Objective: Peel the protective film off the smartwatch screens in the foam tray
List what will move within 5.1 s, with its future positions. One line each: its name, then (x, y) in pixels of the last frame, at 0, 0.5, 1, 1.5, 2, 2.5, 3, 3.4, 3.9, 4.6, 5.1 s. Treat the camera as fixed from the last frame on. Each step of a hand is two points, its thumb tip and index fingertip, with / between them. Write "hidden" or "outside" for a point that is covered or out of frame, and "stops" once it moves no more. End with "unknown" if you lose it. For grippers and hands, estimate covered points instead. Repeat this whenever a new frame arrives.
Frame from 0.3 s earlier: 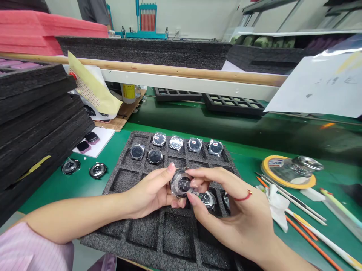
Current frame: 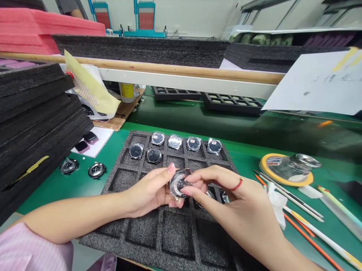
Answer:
round smartwatch body: (180, 184) (180, 187) (181, 185) (181, 185) (181, 184) (183, 186) (182, 187) (184, 188) (181, 184) (175, 192) (174, 193)
small clear protective film: (184, 184) (209, 165) (212, 164) (217, 168) (210, 168) (194, 179) (182, 189) (183, 188) hidden hidden hidden
left hand: (181, 164)/(184, 188) (178, 162)/(201, 186) (176, 160)/(199, 185) (177, 160)/(199, 184) (179, 160)/(199, 184) (181, 162)/(196, 191) (183, 162)/(193, 194) (183, 164)/(189, 190) (184, 171)/(194, 192) outside (191, 264)/(195, 266)
right hand: (186, 185)/(187, 182) (217, 163)/(219, 164) (216, 159)/(215, 159) (213, 158)/(208, 156) (211, 160)/(211, 162) (193, 173)/(194, 175) (184, 186)/(182, 186) (182, 182)/(181, 161) (188, 173)/(172, 178) (182, 183)/(176, 177) (208, 148)/(208, 140)

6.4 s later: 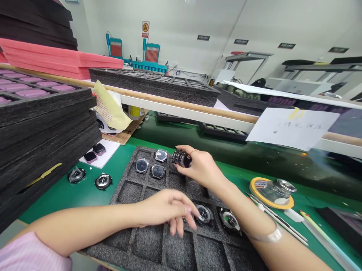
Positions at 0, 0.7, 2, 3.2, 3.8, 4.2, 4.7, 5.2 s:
round smartwatch with red label and green dot: (187, 160) (203, 192) (207, 192) (203, 195) (205, 191) stops
round smartwatch with red label: (181, 158) (199, 186) (200, 189) (200, 189) (202, 184) (200, 185) stops
round smartwatch body: (175, 157) (183, 195) (184, 198) (181, 202) (183, 195) stops
left hand: (200, 212)/(196, 217) (188, 179)/(195, 191) (205, 220)/(206, 198) (199, 216)/(200, 190) (202, 233)/(182, 164) (203, 218)/(196, 191) stops
right hand: (176, 165)/(176, 149) (175, 207)/(185, 168) (179, 214)/(191, 167) (201, 186)/(176, 173) (179, 209)/(195, 158) (180, 211)/(196, 162) (177, 208)/(194, 162) (177, 208)/(195, 164)

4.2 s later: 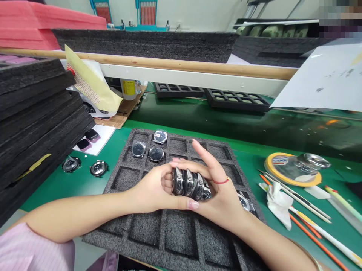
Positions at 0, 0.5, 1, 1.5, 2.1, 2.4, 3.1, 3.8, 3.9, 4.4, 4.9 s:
round smartwatch with red label and green dot: (199, 186) (198, 186) (197, 186) (197, 187) (197, 187) (195, 187) (194, 185) (192, 186) (188, 184) (187, 183) (190, 185)
round smartwatch with red label: (188, 183) (188, 183) (188, 183) (187, 184) (187, 184) (186, 183) (185, 183) (183, 183) stops
white cleaning cloth: (279, 203) (279, 203) (279, 203) (279, 203) (279, 203) (279, 203) (279, 203) (279, 203) (279, 203) (287, 202) (339, 173)
left hand: (201, 209)/(196, 176) (200, 210)/(195, 178) (200, 209)/(195, 177) (201, 210)/(195, 177) (200, 209)/(195, 177) (200, 209)/(194, 176) (200, 206)/(194, 179) (201, 209)/(196, 176) (200, 207)/(190, 174) (200, 201)/(191, 174) (199, 207)/(192, 177)
right hand: (174, 201)/(194, 143) (172, 197)/(192, 142) (173, 196)/(192, 145) (172, 198)/(191, 143) (172, 198)/(190, 144) (172, 197)/(191, 143) (174, 195)/(189, 140) (174, 192)/(186, 140) (172, 196)/(177, 145) (273, 190)/(269, 185) (334, 161)/(336, 163)

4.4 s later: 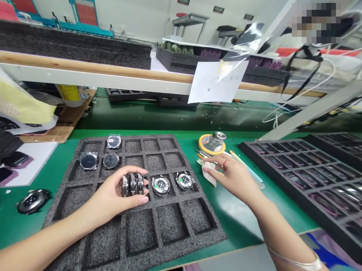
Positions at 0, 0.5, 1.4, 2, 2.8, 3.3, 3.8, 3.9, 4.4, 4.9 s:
round smartwatch with red label and green dot: (140, 184) (141, 185) (141, 186) (142, 191) (142, 185) (133, 187) (138, 190) (138, 190) (133, 192) (122, 185)
round smartwatch with red label: (133, 184) (134, 185) (134, 186) (134, 194) (134, 185) (123, 187) (127, 191) (128, 192) (125, 193) (109, 195)
round smartwatch body: (125, 185) (126, 187) (126, 187) (124, 198) (124, 186) (113, 190) (115, 197) (116, 197) (114, 197) (99, 200)
white cleaning cloth: (209, 172) (229, 143) (229, 141) (217, 166) stops
left hand: (150, 197)/(144, 174) (149, 202)/(144, 176) (148, 204)/(144, 176) (137, 197)/(141, 177) (149, 221)/(123, 148) (145, 199)/(142, 172) (146, 212)/(138, 174) (147, 214)/(138, 175) (141, 209)/(140, 184) (112, 166)/(137, 174)
right hand: (202, 165)/(201, 163) (226, 136)/(227, 137) (223, 139)/(225, 137) (139, 153)/(125, 145) (118, 202)/(130, 139) (118, 226)/(109, 159) (141, 164)/(128, 172) (141, 169)/(129, 175) (132, 190)/(136, 187) (161, 155)/(163, 160)

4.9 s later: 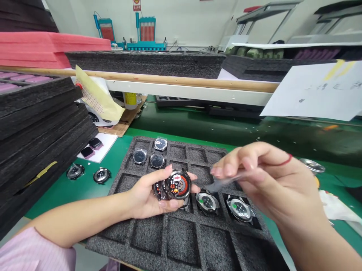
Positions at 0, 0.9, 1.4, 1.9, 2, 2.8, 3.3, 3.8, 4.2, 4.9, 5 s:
round smartwatch with red label and green dot: (179, 184) (180, 191) (180, 194) (183, 195) (179, 188) (179, 189) (178, 186) (179, 186) stops
clear round screen film: (222, 183) (214, 159) (180, 196) hidden hidden hidden hidden hidden hidden hidden hidden
clear film with green dot: hidden hidden hidden hidden (177, 188) (181, 194) (204, 156) (215, 129) hidden hidden hidden
left hand: (174, 164)/(193, 179) (178, 170)/(195, 188) (176, 169)/(184, 196) (175, 166)/(185, 193) (167, 158)/(184, 193) (175, 165)/(186, 192) (174, 163)/(191, 182) (175, 164)/(191, 183) (175, 163)/(193, 184) (174, 164)/(191, 193) (175, 165)/(191, 195)
right hand: (243, 168)/(240, 174) (212, 159)/(214, 158) (187, 187)/(181, 189) (178, 205)/(176, 175) (180, 203)/(180, 172) (185, 191)/(195, 197) (214, 160)/(222, 151) (215, 141)/(217, 133) (202, 156)/(196, 143) (178, 202)/(172, 170) (177, 204)/(171, 171)

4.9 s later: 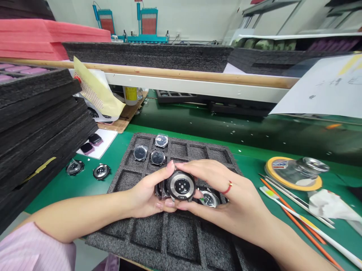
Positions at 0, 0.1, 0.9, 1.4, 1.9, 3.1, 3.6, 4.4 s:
round smartwatch with red label and green dot: (182, 186) (182, 187) (189, 182) (202, 172) stops
round smartwatch with red label: (166, 189) (166, 189) (170, 185) (174, 184) (181, 191) (181, 186) (181, 189) (181, 185)
clear round screen film: hidden hidden hidden (174, 184) (181, 191) (208, 161) (182, 191) hidden
left hand: (176, 161)/(193, 191) (178, 162)/(193, 193) (177, 162)/(187, 186) (182, 167)/(189, 177) (180, 164)/(196, 193) (180, 160)/(197, 185) (177, 160)/(185, 191) (173, 158)/(191, 188)
right hand: (179, 200)/(174, 167) (179, 201)/(173, 168) (188, 192)/(185, 167) (206, 173)/(201, 161) (186, 181)/(191, 177) (216, 157)/(218, 158) (188, 184)/(187, 186) (183, 197)/(183, 166)

